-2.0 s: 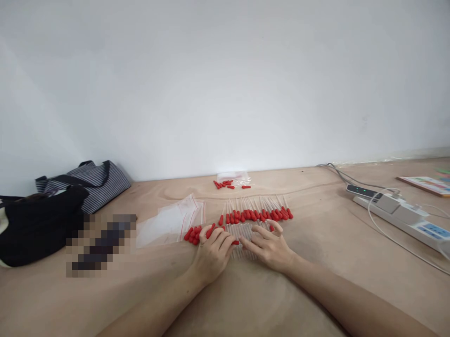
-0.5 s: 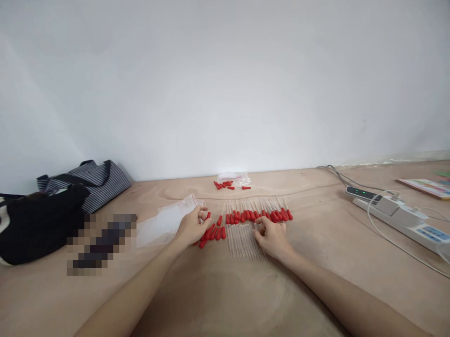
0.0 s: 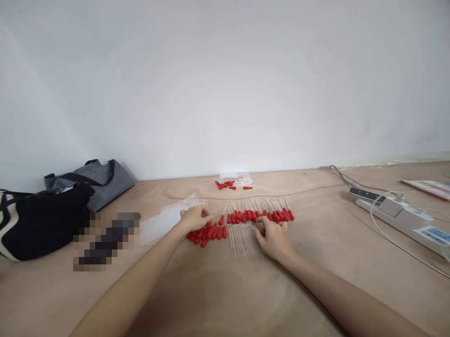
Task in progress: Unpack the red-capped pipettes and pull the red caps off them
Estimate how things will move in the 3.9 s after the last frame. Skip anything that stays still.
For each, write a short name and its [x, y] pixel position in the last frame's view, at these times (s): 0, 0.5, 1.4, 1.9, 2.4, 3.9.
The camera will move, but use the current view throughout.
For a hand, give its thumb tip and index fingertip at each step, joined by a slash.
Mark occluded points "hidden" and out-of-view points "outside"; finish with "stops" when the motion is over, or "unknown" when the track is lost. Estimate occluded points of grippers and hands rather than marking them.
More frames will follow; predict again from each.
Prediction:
red rubber cap: [221, 220] [220, 215] [241, 243] [219, 232] [210, 214] hidden
clear glass pipette tube: [224, 208] [225, 205] [250, 243] [263, 230] [262, 231] hidden
red rubber cap: [229, 219] [229, 219] [229, 219] [229, 219] [229, 219] [217, 210]
clear glass pipette tube: [229, 207] [229, 207] [229, 207] [229, 207] [229, 207] [223, 198]
left hand: [214, 218]/[209, 219] [219, 213]/[214, 221] [240, 243]/[242, 242] [228, 237]/[231, 240] [212, 217]/[212, 215] [218, 211]/[217, 219]
right hand: [256, 228]/[256, 224] [263, 228]/[259, 228] [253, 243]/[243, 240] [265, 234]/[257, 235] [261, 225]/[260, 231] [270, 220]/[268, 224]

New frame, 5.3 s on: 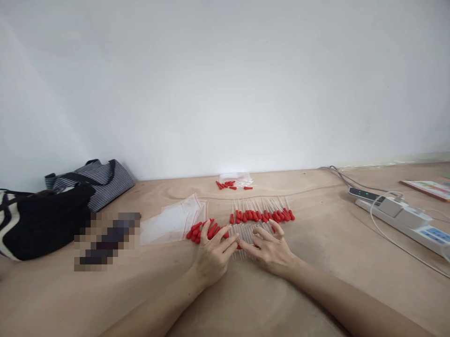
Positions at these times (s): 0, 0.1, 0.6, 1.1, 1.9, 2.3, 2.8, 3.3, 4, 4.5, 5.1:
red rubber cap: [238, 246] [238, 246] [204, 219] [201, 226] hidden hidden hidden hidden hidden hidden hidden
clear glass pipette tube: [248, 246] [248, 246] [263, 226] [262, 232] hidden hidden hidden hidden hidden hidden hidden
red rubber cap: [232, 219] [232, 219] [232, 219] [232, 219] [234, 218] [233, 245] [236, 249] [236, 251] [208, 223] hidden hidden
clear glass pipette tube: [233, 207] [233, 207] [233, 207] [233, 207] [234, 204] [244, 241] [246, 248] [246, 250] [263, 224] [262, 236] hidden
left hand: [232, 246]/[241, 245] [231, 246]/[241, 245] [205, 220]/[205, 219] [211, 221]/[207, 222] [232, 213]/[228, 222] [230, 244]/[227, 246] [235, 245]/[236, 246] [232, 245]/[232, 252] [206, 224]/[205, 221] [221, 219]/[221, 222] [230, 207]/[226, 215]
right hand: [254, 244]/[237, 242] [254, 243]/[236, 241] [265, 222]/[262, 226] [259, 230]/[257, 227] [265, 222]/[263, 221] [245, 243]/[237, 237] [248, 247]/[237, 245] [250, 246]/[236, 246] [268, 224]/[263, 223] [264, 230]/[258, 226] [272, 218]/[270, 220]

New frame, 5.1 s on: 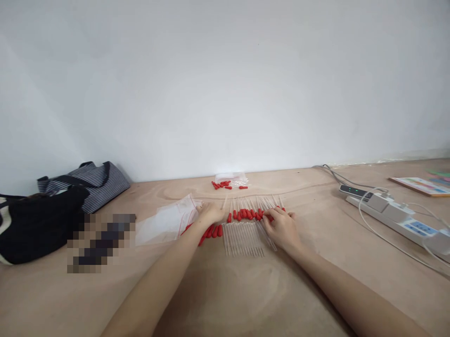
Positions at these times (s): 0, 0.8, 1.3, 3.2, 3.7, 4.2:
red rubber cap: [229, 218] [231, 244] [230, 246] hidden hidden hidden
clear glass pipette tube: [225, 203] [239, 244] [238, 246] [256, 238] hidden hidden
red rubber cap: hidden [229, 219] [229, 219] [232, 218] [222, 236] [232, 239]
clear glass pipette tube: hidden [230, 207] [230, 207] [231, 204] [237, 229] [241, 238]
left hand: [225, 207]/[221, 215] [231, 243]/[232, 240] [231, 245]/[229, 246] [233, 215]/[229, 220] [218, 240]/[217, 241] [231, 243]/[232, 237]
right hand: [266, 216]/[263, 218] [242, 243]/[234, 241] [244, 245]/[228, 240] [258, 233]/[256, 238] [250, 227]/[244, 217] [243, 238]/[234, 235]

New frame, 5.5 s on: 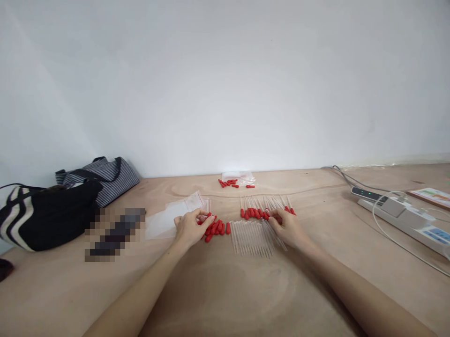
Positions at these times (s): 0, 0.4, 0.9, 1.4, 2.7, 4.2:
red rubber cap: [243, 213] [243, 213] [243, 213] [242, 212] [239, 244] [197, 218]
clear glass pipette tube: [242, 202] [242, 202] [242, 202] [242, 199] [249, 244] [282, 239]
left hand: [213, 217]/[208, 218] [215, 216]/[212, 217] [242, 207]/[238, 214] [243, 202]/[240, 202] [235, 237]/[236, 241] [199, 221]/[197, 216]
right hand: [271, 218]/[268, 218] [274, 222]/[271, 221] [273, 225]/[272, 221] [274, 220]/[273, 219] [251, 245]/[241, 241] [289, 246]/[301, 244]

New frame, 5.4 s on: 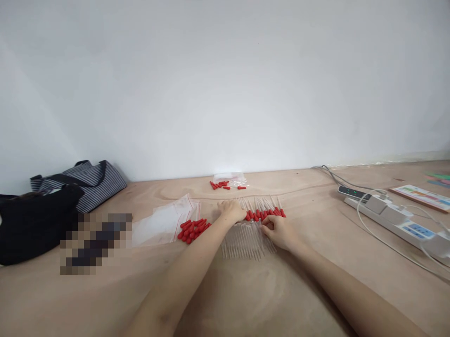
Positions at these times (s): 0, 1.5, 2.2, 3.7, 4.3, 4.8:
red rubber cap: [245, 215] [227, 248] [200, 224] hidden hidden hidden
clear glass pipette tube: [243, 203] [236, 248] [258, 229] hidden hidden hidden
red rubber cap: hidden [236, 218] [236, 218] [238, 217] [222, 246] [228, 247]
clear glass pipette tube: hidden [235, 205] [235, 205] [235, 205] [234, 243] [237, 247]
left hand: [245, 210]/[239, 212] [229, 246]/[227, 247] [201, 225]/[205, 224] [240, 218]/[234, 224] [218, 246]/[219, 246] [223, 245]/[230, 242]
right hand: [262, 227]/[263, 229] [242, 246]/[233, 245] [257, 224]/[249, 219] [268, 218]/[264, 220] [239, 240]/[233, 234] [240, 246]/[233, 243]

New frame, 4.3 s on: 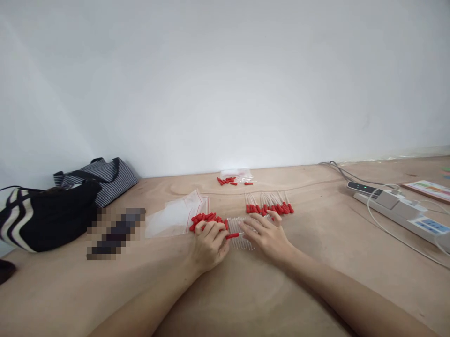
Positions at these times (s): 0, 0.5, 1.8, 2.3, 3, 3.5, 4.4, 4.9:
red rubber cap: [233, 236] [239, 237] [207, 208] [211, 207] hidden hidden hidden hidden
clear glass pipette tube: [244, 233] [247, 237] [270, 223] [269, 230] hidden hidden hidden hidden
red rubber cap: [247, 209] [247, 209] [247, 209] [247, 209] [255, 210] [236, 236] [215, 223] [199, 210]
clear glass pipette tube: [246, 198] [246, 198] [246, 198] [246, 198] [252, 198] [246, 231] [260, 227] [257, 214]
left hand: [228, 236]/[229, 237] [233, 236]/[239, 233] [209, 209]/[208, 208] [218, 204]/[215, 209] [257, 204]/[252, 208] [237, 235]/[234, 238] [227, 228]/[228, 230] [202, 213]/[202, 208]
right hand: [247, 231]/[242, 226] [249, 237]/[242, 235] [265, 216]/[266, 221] [273, 225]/[265, 223] [273, 219]/[267, 218] [252, 233]/[247, 228] [260, 230]/[249, 226] [255, 212]/[255, 215]

